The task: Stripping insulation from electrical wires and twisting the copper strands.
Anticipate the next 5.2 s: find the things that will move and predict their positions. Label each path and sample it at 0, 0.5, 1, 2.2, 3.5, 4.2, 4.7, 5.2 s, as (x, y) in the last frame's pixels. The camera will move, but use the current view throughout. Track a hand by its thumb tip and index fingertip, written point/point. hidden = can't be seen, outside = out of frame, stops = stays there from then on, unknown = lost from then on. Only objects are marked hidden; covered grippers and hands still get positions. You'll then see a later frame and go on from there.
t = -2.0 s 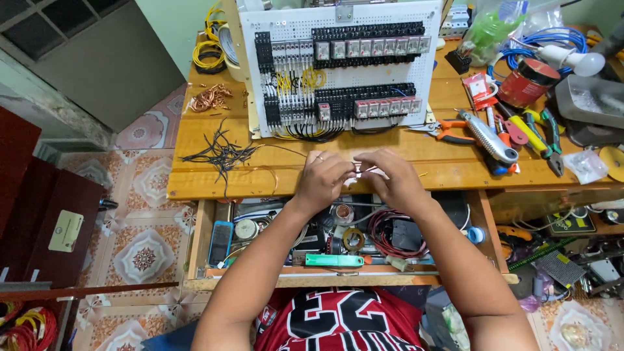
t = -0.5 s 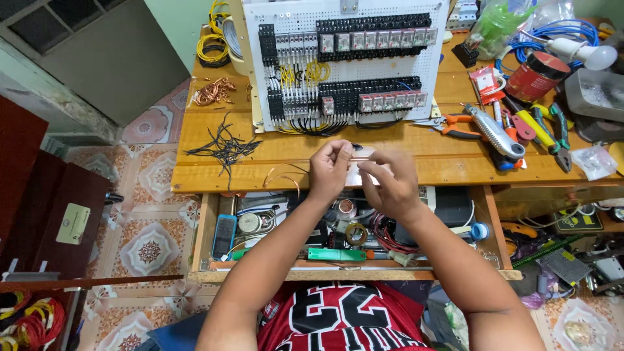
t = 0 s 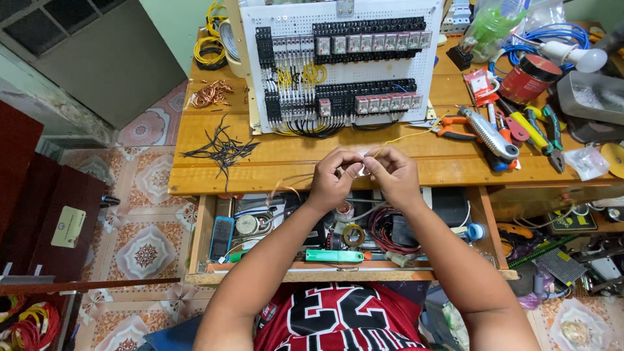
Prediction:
yellow wire: (402, 139) (403, 145) (379, 147) (362, 91) (368, 147) (400, 189) (406, 209) (387, 201)
thin black wire with copper strands: (314, 175) (316, 173) (304, 191) (270, 141) (331, 155) (325, 177) (317, 191) (306, 193)
black insulation strip: hidden hidden hidden hidden hidden (343, 171) (348, 175) (339, 187)
left hand: (361, 162)/(362, 160) (366, 166)/(357, 157) (361, 162)/(360, 162) (285, 142)/(277, 142) (340, 161)/(334, 148) (321, 170)/(323, 168) (349, 184)/(339, 179) (323, 188)/(317, 188)
right hand: (368, 159)/(369, 154) (367, 165)/(368, 166) (365, 166)/(367, 166) (289, 135)/(299, 143) (346, 153)/(341, 156) (359, 169)/(363, 167) (357, 171)/(360, 169) (343, 190)/(347, 186)

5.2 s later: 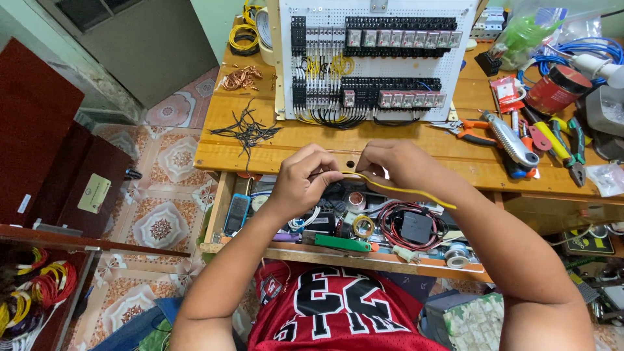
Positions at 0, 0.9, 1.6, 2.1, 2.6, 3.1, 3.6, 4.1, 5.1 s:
yellow wire: (405, 190) hidden (309, 140) (303, 163) (298, 153) (224, 138) (158, 139) (144, 122) (223, 111)
thin black wire with copper strands: (327, 175) (316, 194) (304, 184) (297, 196) (297, 182) (262, 206) (223, 210) (208, 201) (221, 134)
black insulation strip: (359, 172) (342, 191) (341, 177) (345, 180) (340, 174) (367, 182) (342, 131) (247, 112) (239, 132)
left hand: (344, 171)/(338, 170) (330, 194)/(322, 185) (313, 169)/(316, 156) (321, 181)/(316, 170) (304, 171)/(309, 164) (297, 166)/(294, 158) (230, 159)/(226, 156) (205, 143)/(203, 141) (237, 126)/(227, 121)
right hand: (362, 176)/(366, 173) (360, 196)/(363, 196) (373, 182)/(376, 183) (374, 183)/(376, 185) (378, 175)/(380, 176) (371, 187)/(376, 188) (351, 136)/(345, 118) (251, 109)/(246, 106) (232, 126)/(231, 128)

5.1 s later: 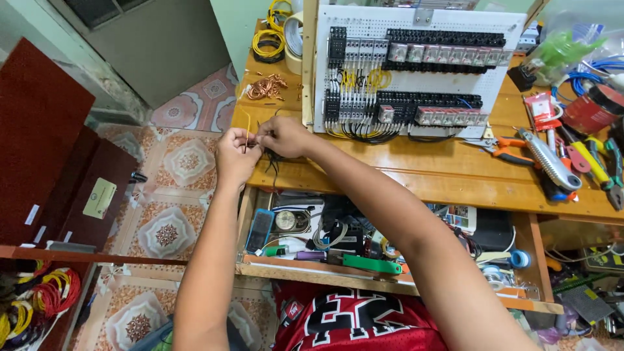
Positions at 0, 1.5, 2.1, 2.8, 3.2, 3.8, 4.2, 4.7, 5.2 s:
yellow wire: (249, 124) hidden (494, 124) (486, 120) (492, 155) (468, 167) (405, 178) (458, 130) (512, 132)
thin black wire with copper strands: (247, 148) (319, 142) (423, 175) (412, 181) (405, 177) (408, 175) (404, 174) (414, 165) (391, 158)
left hand: (263, 139)/(252, 133) (319, 155)/(320, 142) (427, 175)/(428, 166) (424, 179)/(427, 173) (417, 172)/(419, 168) (415, 174)/(414, 174) (413, 172)/(409, 171) (411, 170)/(412, 166) (392, 162)/(393, 160)
right hand: (259, 140)/(257, 142) (339, 130)/(318, 129) (449, 156)/(441, 152) (434, 162)/(429, 164) (420, 171)/(420, 171) (417, 175)/(418, 171) (415, 177)/(413, 168) (449, 154)/(448, 150) (496, 143)/(498, 142)

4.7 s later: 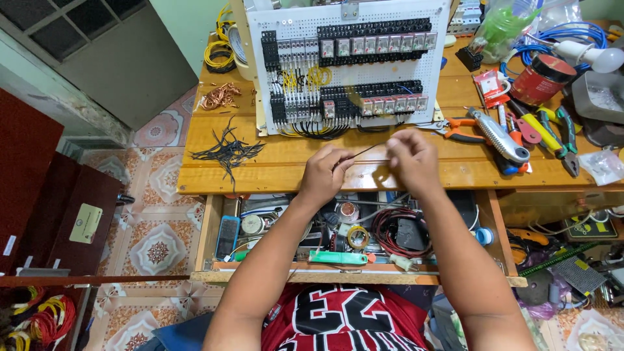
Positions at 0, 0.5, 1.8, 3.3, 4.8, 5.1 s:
yellow wire: (375, 115) (436, 112) (420, 143) stops
thin black wire with copper strands: (359, 154) (337, 150) (357, 157) (370, 153) (359, 163) (355, 165)
left hand: (355, 160)/(355, 155) (338, 154)/(339, 152) (350, 157)/(350, 157) (358, 172)/(356, 182) (354, 162)/(363, 164) (353, 166)/(360, 165)
right hand: (391, 140)/(391, 136) (438, 123)/(440, 122) (359, 156)/(359, 155) (362, 166)/(361, 162) (365, 156)/(361, 160) (357, 162)/(358, 150)

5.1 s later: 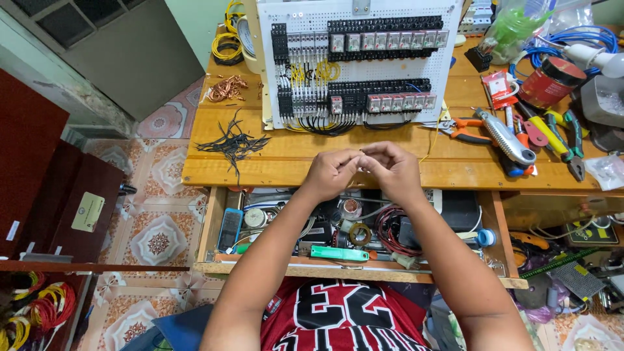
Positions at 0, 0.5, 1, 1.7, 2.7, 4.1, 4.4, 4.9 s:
thin black wire with copper strands: (362, 161) (359, 148) (364, 144) (361, 158) (366, 157) (360, 166) stops
left hand: (359, 161)/(366, 161) (358, 159)/(361, 163) (368, 155)/(366, 157) (357, 153)/(359, 168) (363, 163)/(370, 165) (362, 150)/(355, 171) (362, 152)/(352, 174) (354, 154)/(339, 172)
right hand: (363, 158)/(365, 146) (362, 157)/(358, 154) (360, 153)/(359, 151) (371, 150)/(367, 152) (365, 162)/(369, 155) (362, 161)/(361, 171) (365, 161)/(363, 171) (374, 158)/(371, 171)

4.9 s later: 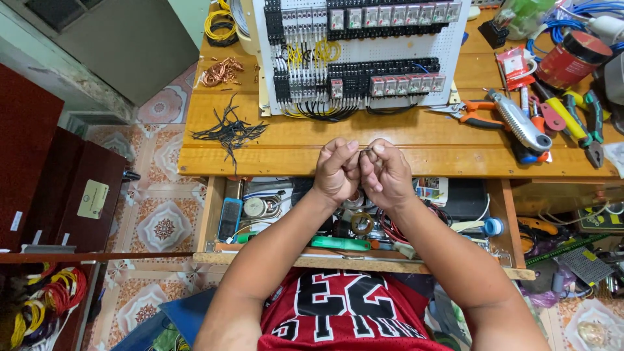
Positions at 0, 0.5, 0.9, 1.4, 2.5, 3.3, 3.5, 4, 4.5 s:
thin black wire with copper strands: (363, 151) (365, 153) (357, 130) (360, 137) (371, 156) (350, 145) (346, 147) (340, 157) (335, 166)
left hand: (356, 142)/(340, 161) (354, 139)/(345, 159) (359, 136)/(366, 136) (361, 145)/(363, 149) (369, 161)/(374, 166) (330, 124)/(336, 129) (321, 122)/(331, 120) (334, 138)/(330, 151) (333, 140)/(318, 157)
right hand: (377, 145)/(373, 159) (382, 138)/(379, 147) (365, 144)/(361, 136) (375, 142)/(374, 135) (370, 154)/(383, 176) (393, 96)/(387, 121) (365, 82)/(359, 103) (243, 123)/(248, 120) (273, 106)/(268, 89)

